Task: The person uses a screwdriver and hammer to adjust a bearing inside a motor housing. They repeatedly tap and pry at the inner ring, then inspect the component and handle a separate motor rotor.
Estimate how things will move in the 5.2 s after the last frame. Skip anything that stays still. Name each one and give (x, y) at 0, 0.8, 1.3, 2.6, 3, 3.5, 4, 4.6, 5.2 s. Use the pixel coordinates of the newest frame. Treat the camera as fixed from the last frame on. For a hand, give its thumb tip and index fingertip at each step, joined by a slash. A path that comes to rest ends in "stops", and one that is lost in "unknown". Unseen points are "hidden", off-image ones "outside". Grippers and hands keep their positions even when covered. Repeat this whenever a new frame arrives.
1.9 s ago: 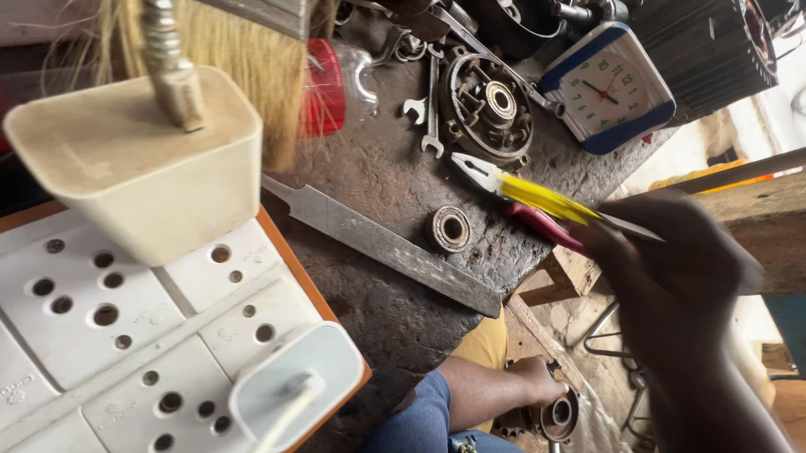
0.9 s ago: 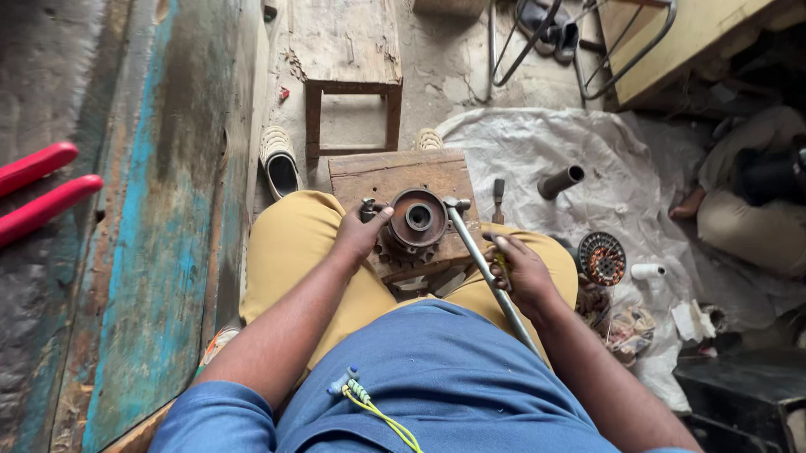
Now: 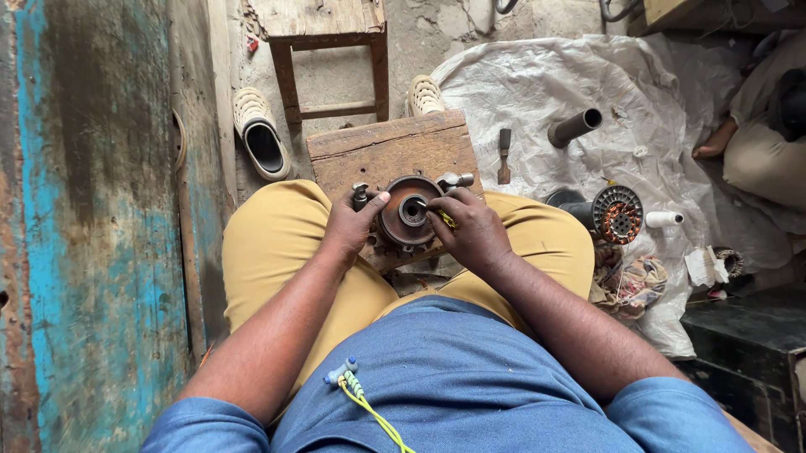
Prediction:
yellow-handled screwdriver: (442, 216) (433, 224) (435, 217) hidden hidden hidden (430, 188) (425, 185) (406, 188)
right hand: (430, 218)/(431, 205) (426, 231)/(422, 219) (427, 222)/(427, 208) (435, 224)/(423, 215) (433, 220)/(424, 217) (427, 221)/(421, 208) (413, 193)/(427, 177) (413, 190)/(422, 171) (402, 201)/(403, 180)

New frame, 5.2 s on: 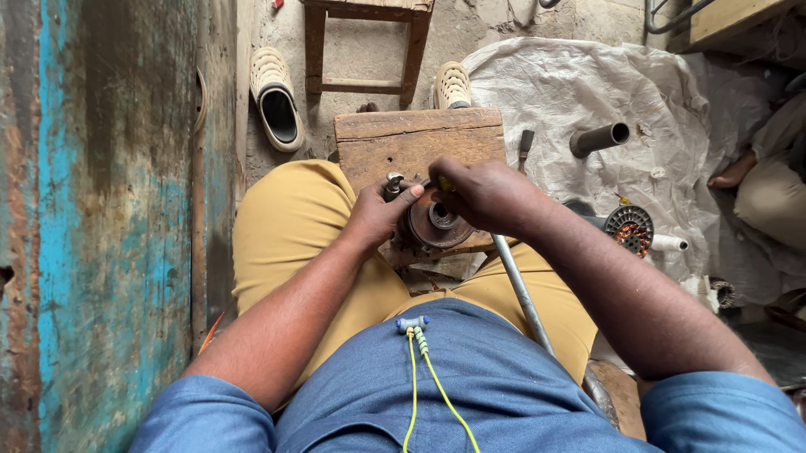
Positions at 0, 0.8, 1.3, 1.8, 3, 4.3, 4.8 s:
yellow-handled screwdriver: (443, 185) (482, 190) (475, 184) (489, 205) (462, 250) (476, 232) (478, 236)
right hand: (438, 198)/(441, 176) (467, 186)/(481, 172) (463, 188)/(472, 174) (482, 218)/(489, 203) (456, 249)/(450, 233) (466, 238)/(461, 217) (470, 240)/(464, 220)

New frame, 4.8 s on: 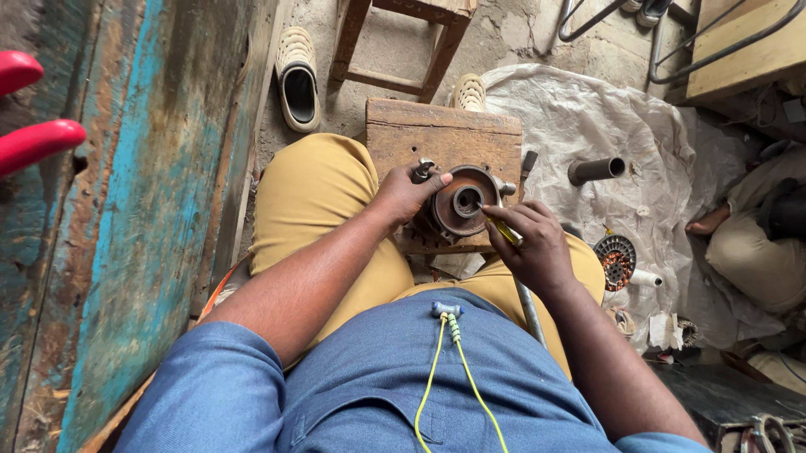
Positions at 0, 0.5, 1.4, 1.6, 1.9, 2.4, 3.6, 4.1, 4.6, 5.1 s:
yellow-handled screwdriver: (497, 223) (507, 220) (506, 204) (509, 203) (511, 200) (508, 205) (504, 208) (514, 204) (503, 209) (501, 208)
right hand: (488, 226)/(486, 206) (492, 220)/(493, 203) (490, 211)/(485, 195) (491, 212)/(486, 195) (495, 213)/(489, 195) (493, 217)/(487, 198) (489, 219)/(484, 207) (502, 216)/(495, 201) (497, 220)/(493, 204) (496, 221)/(491, 203)

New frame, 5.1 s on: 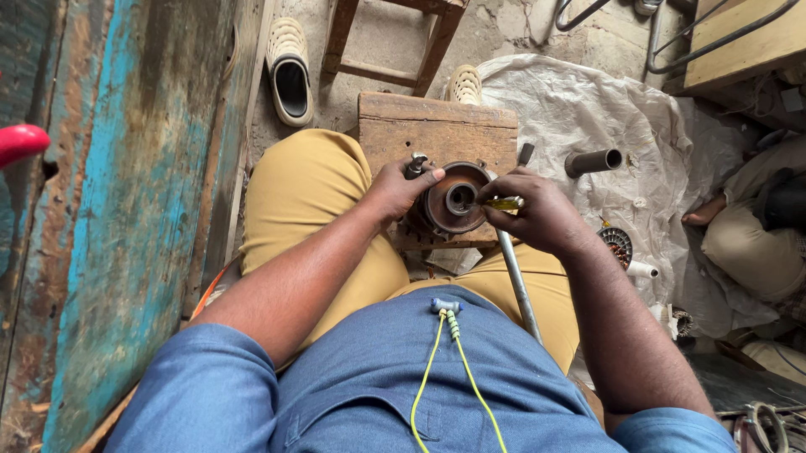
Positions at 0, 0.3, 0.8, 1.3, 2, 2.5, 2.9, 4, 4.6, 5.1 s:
yellow-handled screwdriver: (495, 203) (494, 208) (497, 206) (499, 208) (487, 219) (488, 219) (488, 217) (485, 218) (488, 211) (484, 217)
steel bolt punch: (417, 164) (415, 164) (416, 163) (416, 164) (414, 163) (418, 163) (412, 164) (397, 164) stops
left hand: (441, 173)/(437, 175) (440, 175)/(437, 176) (441, 174)/(438, 175) (441, 174)/(438, 174) (439, 172)/(433, 174) (441, 173)/(434, 176) (436, 174)/(432, 173) (424, 172)/(419, 172) stops
right hand: (489, 216)/(484, 198) (487, 216)/(482, 201) (488, 214)/(483, 201) (486, 215)/(484, 201) (474, 217)/(478, 208) (470, 217)/(470, 203) (474, 214)/(476, 201) (467, 223)/(466, 207) stops

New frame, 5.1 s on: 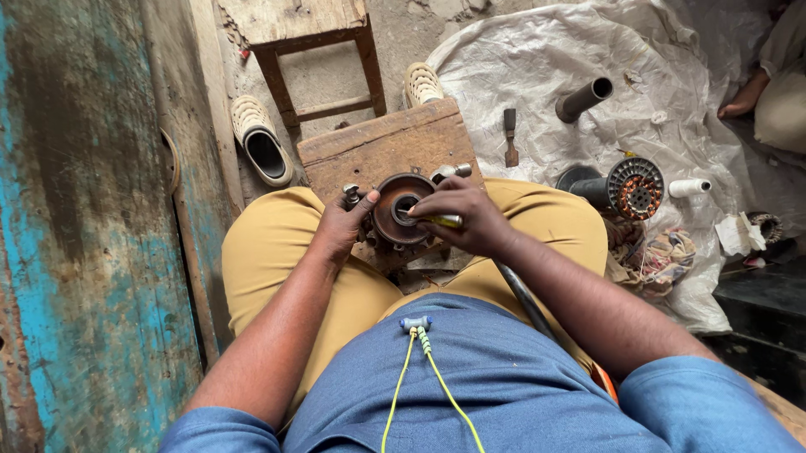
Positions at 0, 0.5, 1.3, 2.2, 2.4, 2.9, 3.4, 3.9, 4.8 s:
yellow-handled screwdriver: (435, 218) (437, 214) (416, 232) (406, 201) (421, 184) (449, 208) (481, 181) (484, 186) (517, 226)
round rusty motor housing: (404, 209) (404, 208) (405, 203) (410, 207) (412, 206) (411, 211) (409, 213) (409, 207) (444, 248)
steel bolt punch: (350, 195) (351, 195) (349, 195) (363, 192) (363, 191) (359, 195) (354, 200) (356, 198) (367, 287)
left hand: (375, 193)/(375, 198) (375, 193)/(374, 199) (373, 197)/(373, 197) (387, 194)/(386, 194) (388, 194)/(387, 194) (383, 196)/(381, 198) (377, 202)/(377, 203) (376, 192)/(377, 207) (417, 281)/(392, 253)
right hand: (420, 228)/(411, 215) (425, 229)/(414, 213) (422, 233)/(399, 216) (415, 210)/(431, 206) (416, 202)/(416, 196) (432, 216)/(427, 208) (463, 184)/(458, 180) (470, 182)/(459, 169) (499, 234)/(484, 207)

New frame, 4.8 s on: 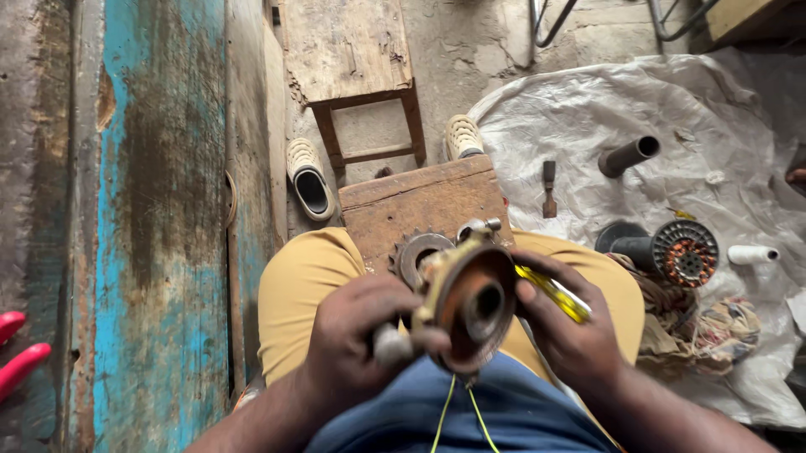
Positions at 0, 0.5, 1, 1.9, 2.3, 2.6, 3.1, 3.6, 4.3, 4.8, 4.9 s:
yellow-handled screwdriver: (544, 284) (546, 291) (612, 357) (510, 276) (494, 267) (489, 261) (487, 253) (487, 253) (498, 269) (467, 274) (463, 269)
round rusty motor housing: (469, 306) (464, 313) (491, 366) (445, 285) (444, 276) (441, 271) (440, 267) (440, 261) stops
steel bolt punch: (392, 346) (374, 346) outside (371, 285) (378, 271) (381, 269) (384, 264) (384, 256) (394, 252) stops
left hand: (441, 345)/(417, 313) (431, 339)/(415, 322) (433, 450)/(434, 409) (405, 279)/(398, 301) (408, 266)/(403, 282) (403, 262)/(405, 281) (405, 254)/(406, 269) (409, 251)/(409, 264) (421, 251)/(413, 265) (427, 256)/(416, 263) (427, 255)/(415, 265)
right hand: (525, 292)/(511, 262) (525, 300)/(512, 265) (570, 352)/(584, 323) (491, 284)/(483, 255) (478, 274)/(469, 255) (474, 268)/(465, 253) (473, 263)/(466, 241) (468, 265)/(464, 239) (488, 274)/(479, 256) (461, 277)/(456, 261) (457, 272)/(458, 257)

